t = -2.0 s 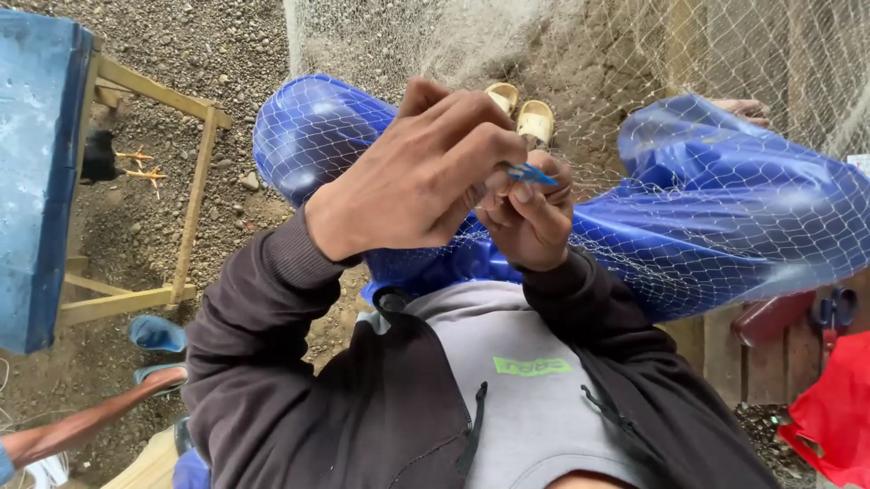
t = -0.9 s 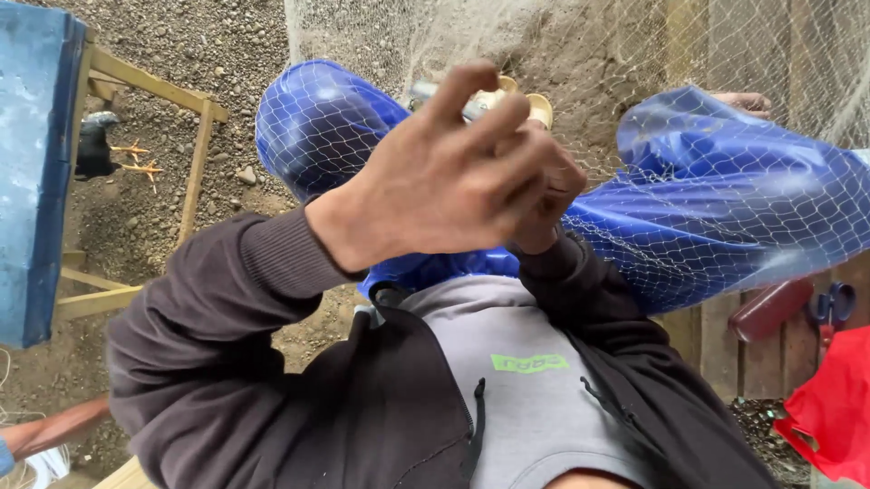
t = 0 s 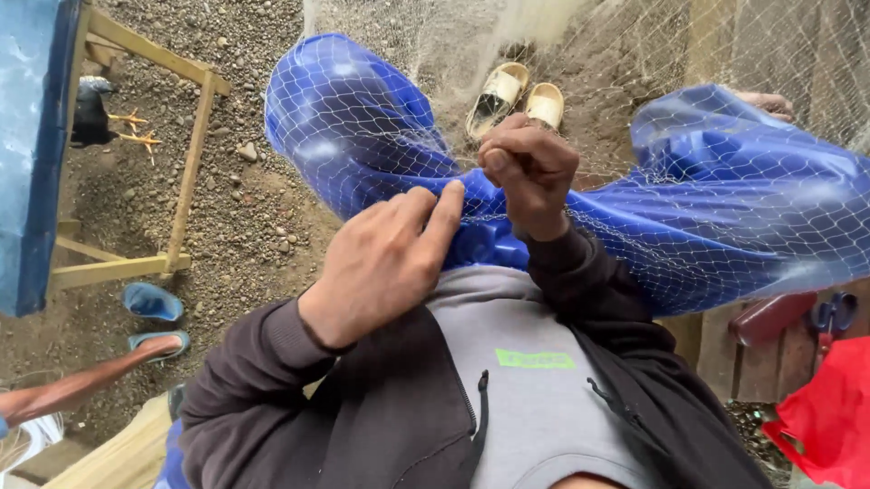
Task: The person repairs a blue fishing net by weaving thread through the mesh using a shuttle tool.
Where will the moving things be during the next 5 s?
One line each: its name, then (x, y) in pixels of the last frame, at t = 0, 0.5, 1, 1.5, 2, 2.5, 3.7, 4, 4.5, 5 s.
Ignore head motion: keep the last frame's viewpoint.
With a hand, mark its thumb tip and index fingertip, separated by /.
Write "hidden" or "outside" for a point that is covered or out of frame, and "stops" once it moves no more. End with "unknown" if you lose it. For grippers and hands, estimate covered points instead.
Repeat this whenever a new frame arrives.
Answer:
blue netting shuttle: (480, 227) (479, 288) (441, 217) (391, 124) (481, 143) (570, 160) (572, 155) (597, 128) (589, 121) (582, 114)
fine mesh fishing net: (591, 136) (597, 139) (608, 136) (604, 136) (618, 136) (627, 133) (641, 147) (643, 145) (652, 153) (660, 154)
left hand: (441, 224)/(457, 176) (491, 272)/(508, 246) (496, 261)/(520, 237) (412, 103)/(438, 88) (481, 145)/(504, 124) (544, 180)/(576, 150) (529, 156)/(558, 147) (581, 167)/(589, 137) (578, 171)/(586, 137) (609, 135)/(665, 125)
right hand: (487, 156)/(488, 153) (532, 180)/(517, 179) (574, 140)/(543, 146) (560, 134)/(539, 142) (556, 151)/(543, 151) (576, 177)/(572, 180) (525, 172)/(538, 178) (518, 175)/(528, 170) (520, 173)/(530, 175) (529, 167)/(547, 183)

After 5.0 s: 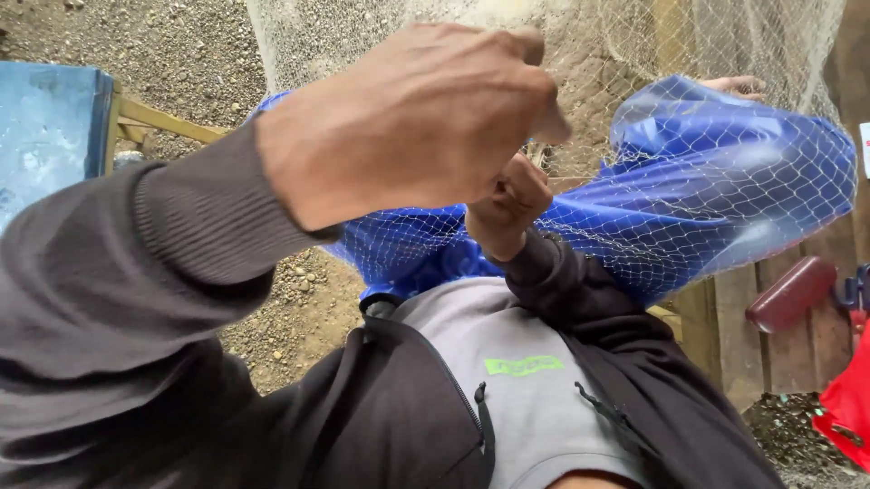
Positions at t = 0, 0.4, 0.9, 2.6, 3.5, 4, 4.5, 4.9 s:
blue netting shuttle: (484, 128) (480, 124) hidden hidden hidden (497, 173) (529, 159) (454, 251)
fine mesh fishing net: (587, 149) (580, 150) (585, 150) (588, 161) (586, 155) (571, 156) (580, 170) (533, 161)
left hand: (506, 143)/(559, 126) (470, 147)/(496, 121) (509, 147)/(529, 131) (609, 76)/(599, 60) (523, 150)/(530, 133) (475, 188)/(507, 176) (526, 162)/(507, 148) (423, 221)/(418, 221)
right hand: (472, 180)/(490, 193) (467, 185)/(475, 183) (463, 182)/(474, 195) (468, 176)/(491, 182) (459, 184)/(477, 166) (460, 170)/(473, 168) (462, 173)/(474, 186) (451, 188)/(450, 188)

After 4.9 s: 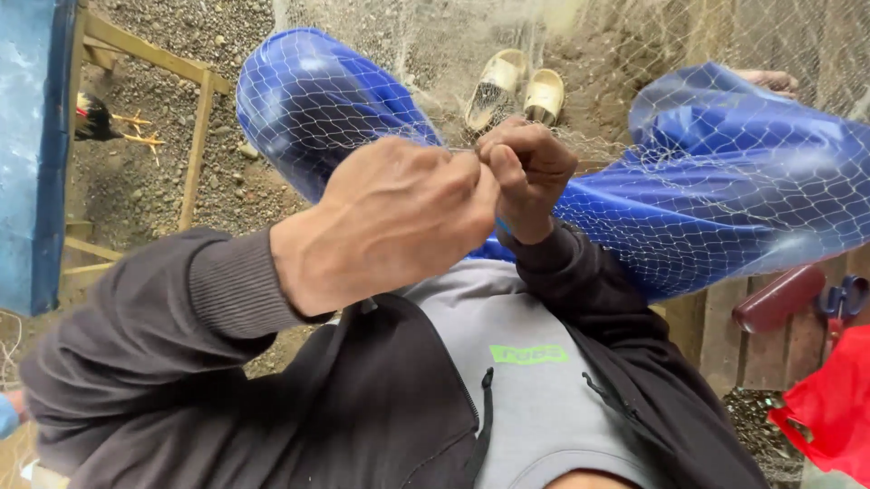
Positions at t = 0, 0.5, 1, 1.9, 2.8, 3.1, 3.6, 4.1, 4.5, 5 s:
blue netting shuttle: (499, 224) (481, 262) (479, 262) (453, 276) outside (460, 124) (495, 112) (695, 74) (571, 202) (489, 295)
fine mesh fishing net: (591, 136) (563, 135) (557, 137) (578, 121) (596, 126) (595, 126) (601, 134) (695, 131) (616, 105) (589, 113)
left hand: (470, 187)/(463, 186) (468, 229)/(462, 228) (469, 225)/(469, 218) (481, 249)/(496, 208) outside (432, 97)/(441, 76) (502, 113)/(541, 76) (688, 82)/(741, 89) (652, 302)/(648, 295) (496, 243)/(508, 202)
right hand: (495, 155)/(493, 156) (496, 189)/(494, 188) (502, 186)/(498, 188) (508, 148)/(510, 143) (485, 150)/(489, 152) (483, 149)/(487, 149) (473, 175)/(473, 169) (541, 159)/(544, 140) (497, 120)/(499, 114) (511, 138)/(510, 132)

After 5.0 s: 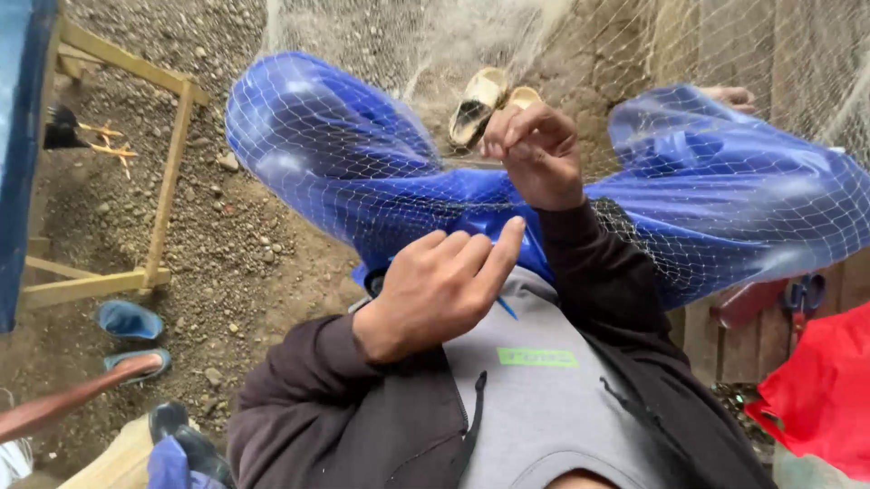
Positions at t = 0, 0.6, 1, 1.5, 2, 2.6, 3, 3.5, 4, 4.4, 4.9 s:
blue netting shuttle: (499, 300) (488, 272) (484, 271) (430, 294) (415, 168) (487, 89) (485, 101) (490, 89) (489, 95) stops
left hand: (505, 250)/(516, 211) (536, 263)/(548, 238) (523, 263)/(538, 240) (459, 270)/(484, 246) (477, 179)/(474, 151) (497, 89)/(514, 75) (495, 104)/(507, 94) (497, 85)/(513, 80) (496, 87)/(507, 85) (498, 85)/(505, 95) (503, 97)/(508, 92)
right hand: (513, 150)/(512, 145) (523, 131)/(520, 130) (511, 135)/(515, 126) (527, 126)/(518, 124) (522, 111)/(515, 109) (524, 116)/(524, 109) (527, 117)/(525, 111) (524, 119)/(521, 111) (522, 121)/(518, 107) stops

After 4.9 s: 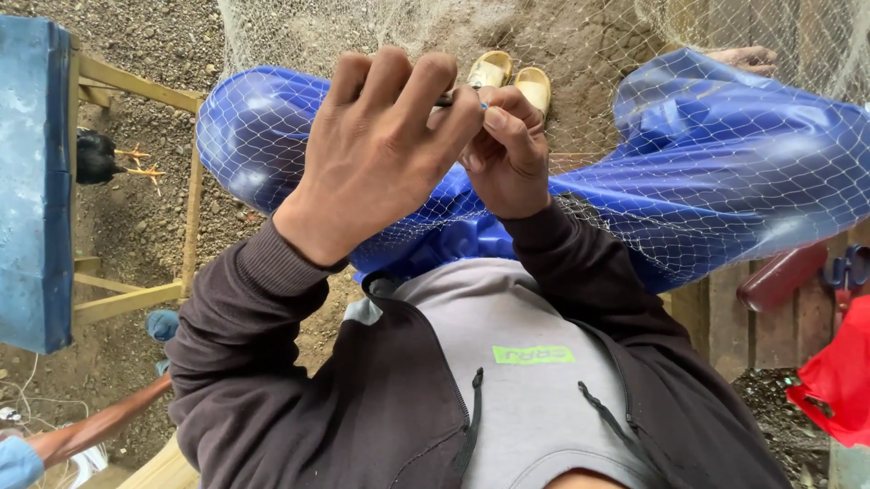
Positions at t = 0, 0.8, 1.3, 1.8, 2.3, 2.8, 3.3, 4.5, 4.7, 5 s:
blue netting shuttle: (444, 103) (498, 119) (483, 106) (475, 133) (391, 236) (437, 313) (463, 304) (373, 179) (446, 177) (454, 132)
fine mesh fishing net: (574, 122) (573, 120) (581, 121) (582, 120) (564, 121) (546, 127) (553, 128) (566, 118) (573, 120) (581, 121)
left hand: (461, 98)/(461, 93) (494, 118)/(514, 96) (490, 125)/(506, 96) (523, 206)/(541, 203) (400, 221)/(382, 177) (441, 274)/(462, 248) (470, 270)/(497, 247) (429, 172)/(446, 156) (456, 165)/(459, 145) (458, 123)/(474, 93)
right hand: (494, 118)/(483, 104) (489, 126)/(487, 115) (484, 114)/(481, 111) (463, 125)/(461, 114) (481, 115)/(480, 112) (480, 147)/(480, 142) (502, 146)/(493, 147) (510, 114)/(501, 124) stops

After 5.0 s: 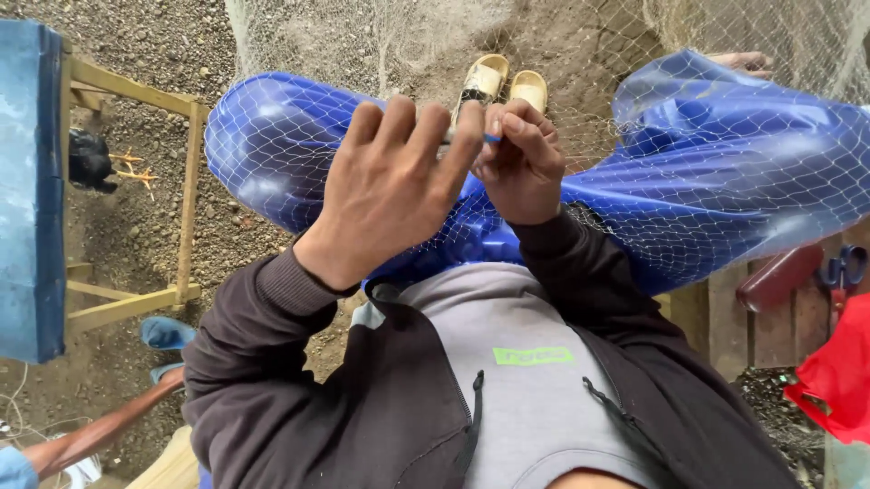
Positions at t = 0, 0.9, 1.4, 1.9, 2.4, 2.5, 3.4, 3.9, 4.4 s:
blue netting shuttle: (453, 137) (511, 125) (516, 122) (521, 121) (586, 133) (582, 140) (351, 209) (358, 210) (443, 312)
fine mesh fishing net: (579, 125) (589, 128) (591, 126) (605, 130) (605, 132) (626, 130) (576, 126) (566, 129) (552, 139)
left hand: (457, 128)/(473, 98) (496, 147)/(498, 138) (532, 168)/(538, 161) (500, 117)/(482, 123) (572, 112)/(566, 110) (604, 135)/(611, 142) (357, 214)/(374, 201) (337, 187)/(343, 163) (435, 285)/(462, 263)
right hand: (509, 122)/(502, 133) (518, 144)/(506, 129) (456, 156)/(474, 149) (468, 163)/(474, 142) (469, 150)/(478, 122) (468, 148)/(476, 123) (480, 125)/(480, 121) (482, 133)/(481, 134) (485, 155)/(481, 160)

